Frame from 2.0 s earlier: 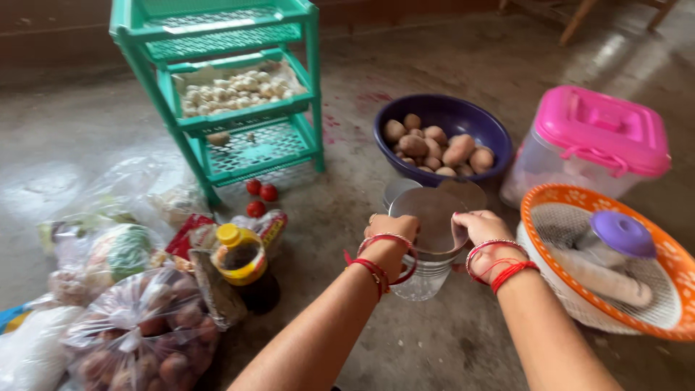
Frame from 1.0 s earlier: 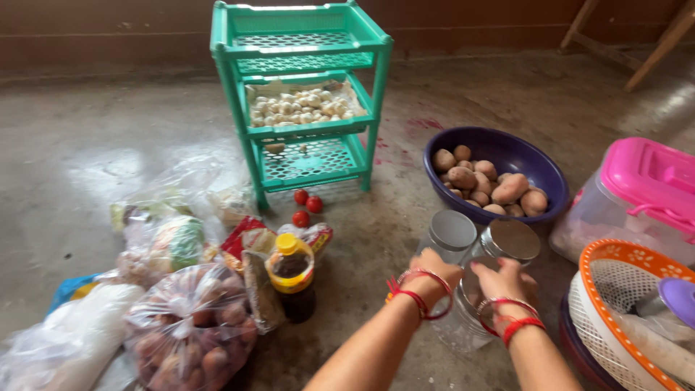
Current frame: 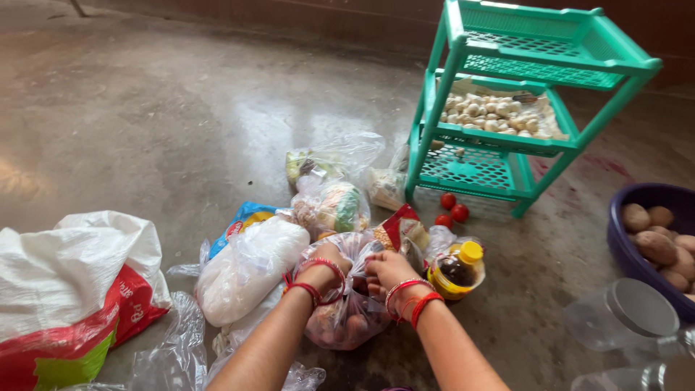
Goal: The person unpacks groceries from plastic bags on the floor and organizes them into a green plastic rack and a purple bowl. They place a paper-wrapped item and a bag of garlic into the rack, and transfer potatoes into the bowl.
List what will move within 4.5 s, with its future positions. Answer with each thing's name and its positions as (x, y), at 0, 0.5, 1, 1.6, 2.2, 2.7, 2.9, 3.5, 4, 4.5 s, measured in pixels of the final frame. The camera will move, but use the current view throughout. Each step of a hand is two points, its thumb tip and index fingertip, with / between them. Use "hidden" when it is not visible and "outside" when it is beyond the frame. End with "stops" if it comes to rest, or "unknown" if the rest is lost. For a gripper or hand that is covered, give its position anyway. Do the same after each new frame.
clear plastic bag of onions: (345, 299) (339, 296) (338, 291) (514, 194) (564, 242) (536, 274) (533, 274) (526, 266) (529, 261) (534, 258)
left hand: (346, 264)/(339, 261) (345, 275)/(338, 280) (357, 191)/(342, 204) (556, 66)/(545, 93) (578, 193)/(573, 191) (549, 241)/(545, 242) (545, 241)/(543, 249) (529, 243)/(529, 244) (545, 241)/(542, 237) (555, 248)/(546, 240)
right hand: (366, 266)/(365, 259) (355, 278)/(358, 268) (363, 214)/(363, 191) (574, 104)/(593, 68) (613, 203)/(627, 177) (571, 249)/(579, 230) (561, 251)/(564, 232) (542, 252)/(543, 250) (550, 251)/(552, 249) (549, 252)/(546, 249)

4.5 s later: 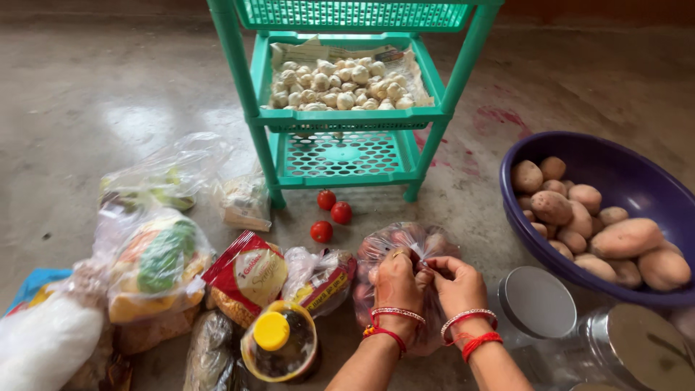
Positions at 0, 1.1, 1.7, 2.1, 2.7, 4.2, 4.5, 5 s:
left hand: (426, 271)/(415, 262) (422, 269)/(411, 256) (424, 270)/(414, 258) (416, 267)/(410, 260) (424, 262)/(410, 265) (404, 258)/(402, 265) (405, 257)/(396, 262) (384, 248)/(377, 251)
right hand: (428, 270)/(426, 265) (425, 268)/(420, 257) (429, 264)/(425, 257) (433, 268)/(429, 261) (422, 272)/(414, 272) (403, 278)/(398, 284) (414, 288)/(409, 290) (420, 311)/(408, 309)

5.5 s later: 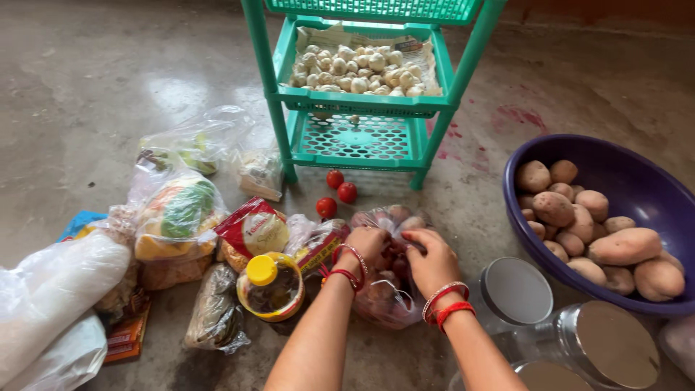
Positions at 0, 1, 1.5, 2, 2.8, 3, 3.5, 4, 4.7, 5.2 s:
clear plastic bag of onions: (389, 266) (397, 284) (397, 286) (406, 292) (399, 292) (401, 292) (404, 292) (400, 293) (404, 302) (396, 305)
left hand: (381, 252)/(382, 243) (399, 243)/(396, 243) (404, 245)/(398, 245) (409, 258)/(401, 264) (409, 241)/(396, 247) (412, 242)/(399, 248) (415, 243)/(408, 256) (414, 246)/(397, 252) (398, 248)/(392, 255) (389, 257)/(391, 263)
right hand: (408, 243)/(405, 230) (412, 265)/(418, 272) (419, 285)/(426, 293) (408, 274)/(409, 273) (425, 302)/(420, 302) (425, 298)/(421, 298) (415, 266)/(409, 267) (427, 262)/(426, 268) (433, 275)/(428, 297) (424, 274)/(436, 284)

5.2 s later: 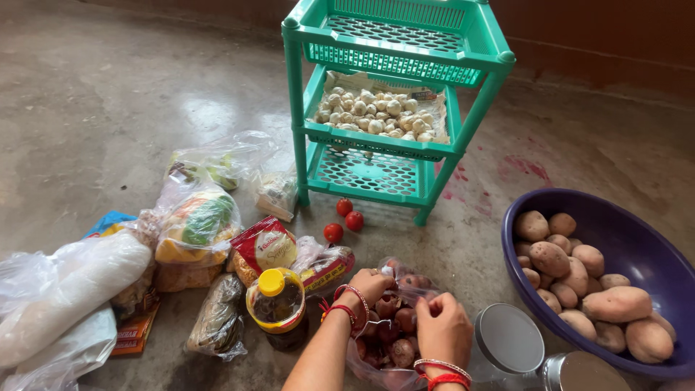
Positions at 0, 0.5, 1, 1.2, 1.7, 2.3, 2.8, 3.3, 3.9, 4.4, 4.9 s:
left hand: (391, 280)/(392, 287) (394, 282)/(394, 281) (401, 299)/(405, 297) (399, 293)/(405, 296) (399, 294)/(410, 300) (402, 291)/(402, 296) (380, 285)/(387, 294) (383, 273)/(385, 284) (400, 288)/(400, 290) (365, 263)/(372, 269) (381, 270)/(376, 270)
right hand: (422, 300)/(433, 311) (416, 279)/(407, 281) (430, 273)/(423, 273) (430, 274)/(424, 274) (429, 280)/(423, 280) (418, 294)/(413, 294) (390, 301)/(393, 297) (397, 282)/(404, 283) (409, 283)/(409, 287) (413, 317)/(421, 324) (436, 291)/(422, 292)

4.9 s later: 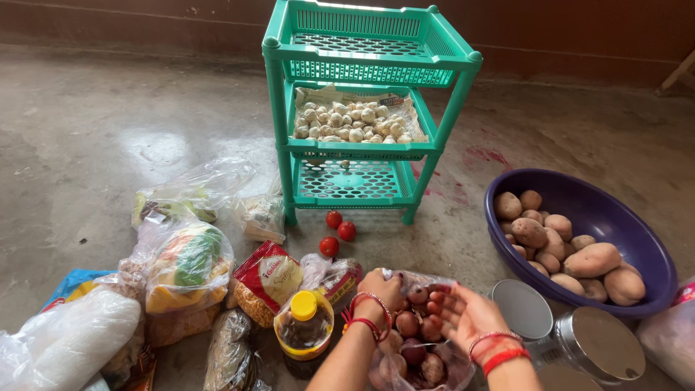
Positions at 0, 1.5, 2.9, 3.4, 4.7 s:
clear plastic bag of onions: (415, 335) (422, 305) stops
three red tomatoes: (337, 232) (339, 227) (325, 216) (229, 285) hidden
left hand: (399, 275)/(392, 277) (336, 240)/(330, 215) (326, 221)/(316, 195) (228, 290)/(218, 260) (281, 244)/(278, 234)
right hand: (456, 285)/(443, 289) (358, 236)/(358, 223) (331, 214)/(326, 203) (231, 274)/(224, 262) (283, 246)/(270, 239)

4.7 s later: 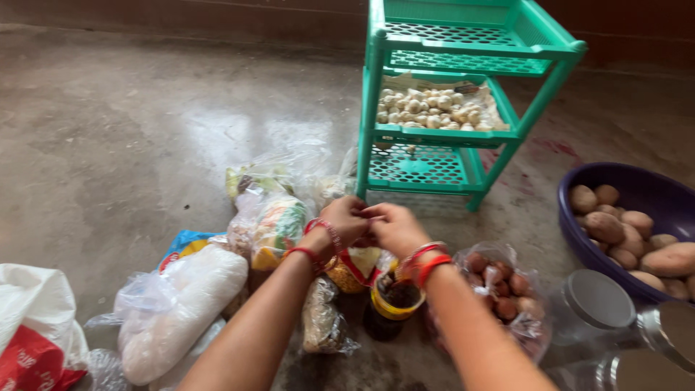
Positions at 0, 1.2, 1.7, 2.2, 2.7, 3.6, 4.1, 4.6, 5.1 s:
clear plastic bag of onions: (497, 299) (484, 309) (484, 270) (467, 234) (458, 232) (452, 205) stops
left hand: (370, 220)/(366, 211) (472, 283)/(467, 279) (475, 226)/(458, 220) (435, 207)/(426, 200) (425, 192)/(420, 179) (403, 191)/(400, 178) (406, 189)/(394, 167) (412, 183)/(397, 157) (410, 182)/(398, 154)
right hand: (371, 222)/(360, 215) (520, 292)/(529, 290) (544, 243)/(541, 240) (505, 212)/(507, 217) (466, 191)/(470, 189) (420, 190)/(424, 176) (414, 179)/(416, 165) (405, 160)/(407, 157) (414, 165)/(411, 156)

